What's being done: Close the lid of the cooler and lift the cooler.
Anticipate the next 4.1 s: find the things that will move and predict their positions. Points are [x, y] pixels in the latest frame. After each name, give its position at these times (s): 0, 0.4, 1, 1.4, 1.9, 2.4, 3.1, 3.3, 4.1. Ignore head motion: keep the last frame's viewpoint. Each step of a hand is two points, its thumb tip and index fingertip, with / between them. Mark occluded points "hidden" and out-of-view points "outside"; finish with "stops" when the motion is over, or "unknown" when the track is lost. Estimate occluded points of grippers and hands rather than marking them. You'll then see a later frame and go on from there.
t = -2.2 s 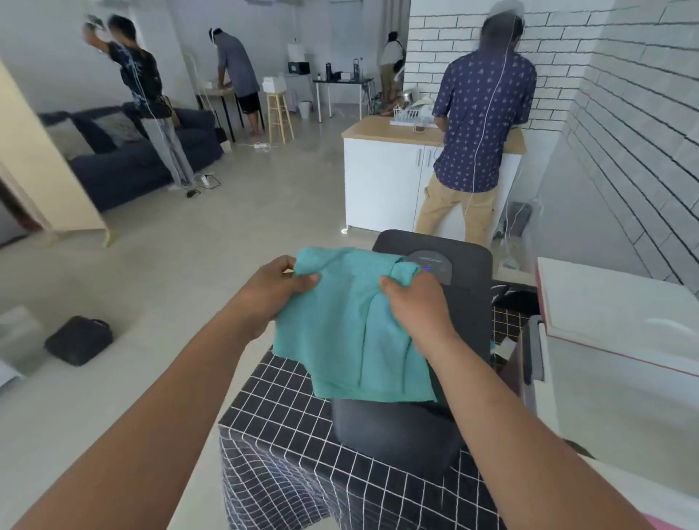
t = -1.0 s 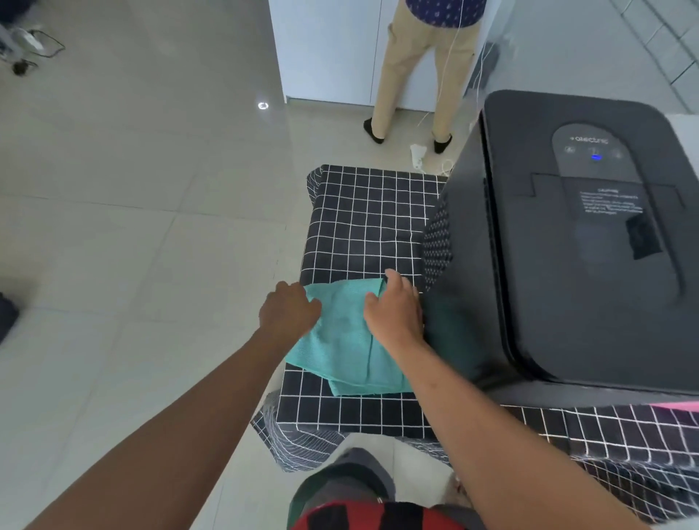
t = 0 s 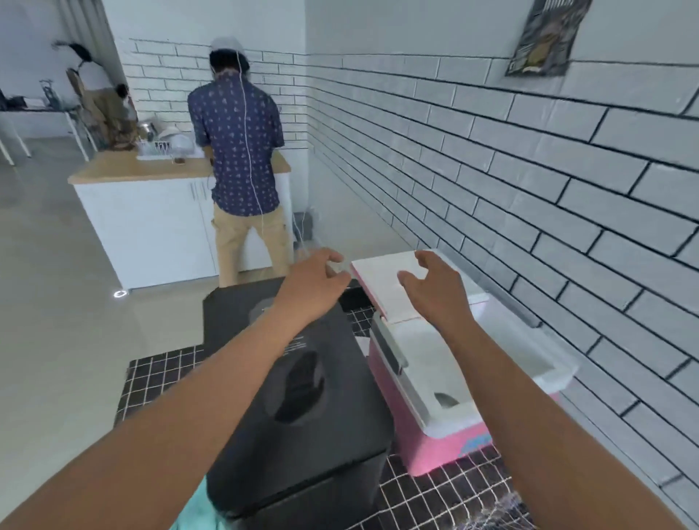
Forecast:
pink and white cooler: [459, 366] [467, 366] [462, 372] [484, 339] [505, 346] [499, 375] [479, 373] [474, 372] [468, 372]
left hand: [346, 271]/[344, 260] [418, 290]/[388, 275] [418, 273]/[376, 277] [435, 234]/[377, 209] [460, 241]/[431, 221] [505, 347]/[485, 308] [491, 382]/[464, 349] [473, 358]/[439, 333] [458, 333]/[409, 300]
right hand: [401, 270]/[414, 252] [469, 269]/[483, 256] [446, 281]/[465, 264] [456, 244]/[482, 208] [487, 245]/[493, 215] [530, 341]/[509, 311] [521, 373]/[502, 343] [499, 352]/[491, 325] [474, 330]/[468, 297]

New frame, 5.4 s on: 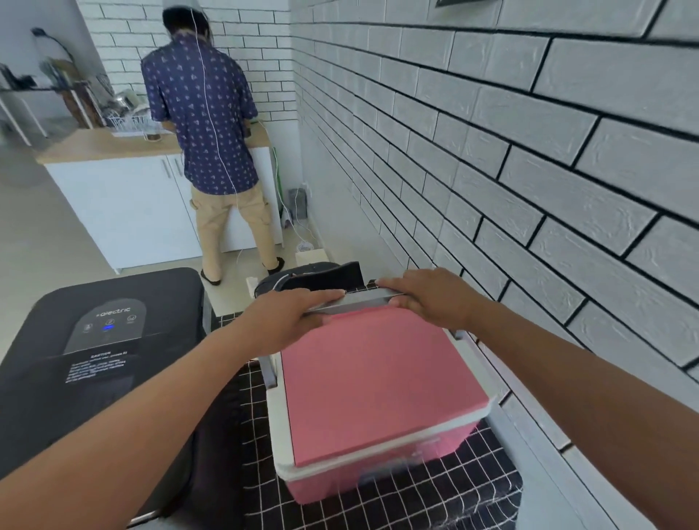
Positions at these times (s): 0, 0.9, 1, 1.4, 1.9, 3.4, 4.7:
pink and white cooler: [377, 393] [363, 510] outside outside hidden hidden hidden
left hand: [326, 315]/[341, 286] [367, 336]/[411, 296] [390, 362]/[441, 318] outside unknown
right hand: [390, 298]/[377, 279] [495, 391]/[497, 345] [540, 443]/[539, 378] unknown

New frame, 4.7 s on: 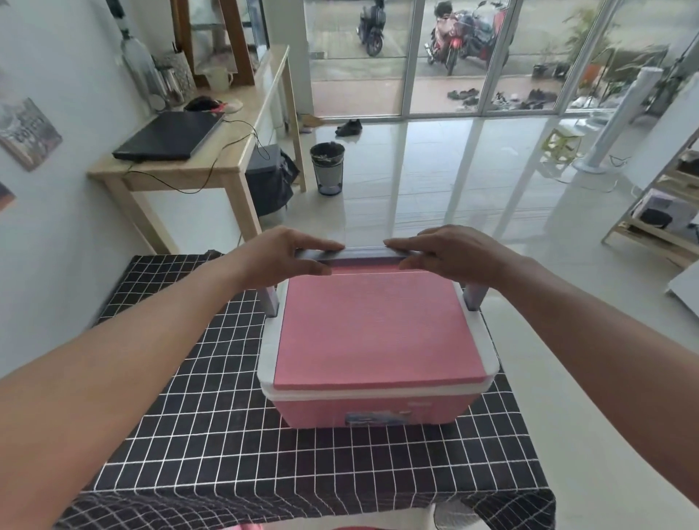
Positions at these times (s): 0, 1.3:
left hand: [332, 269]/[345, 244] [335, 247]/[328, 262]
right hand: [401, 256]/[382, 233] [389, 246]/[393, 257]

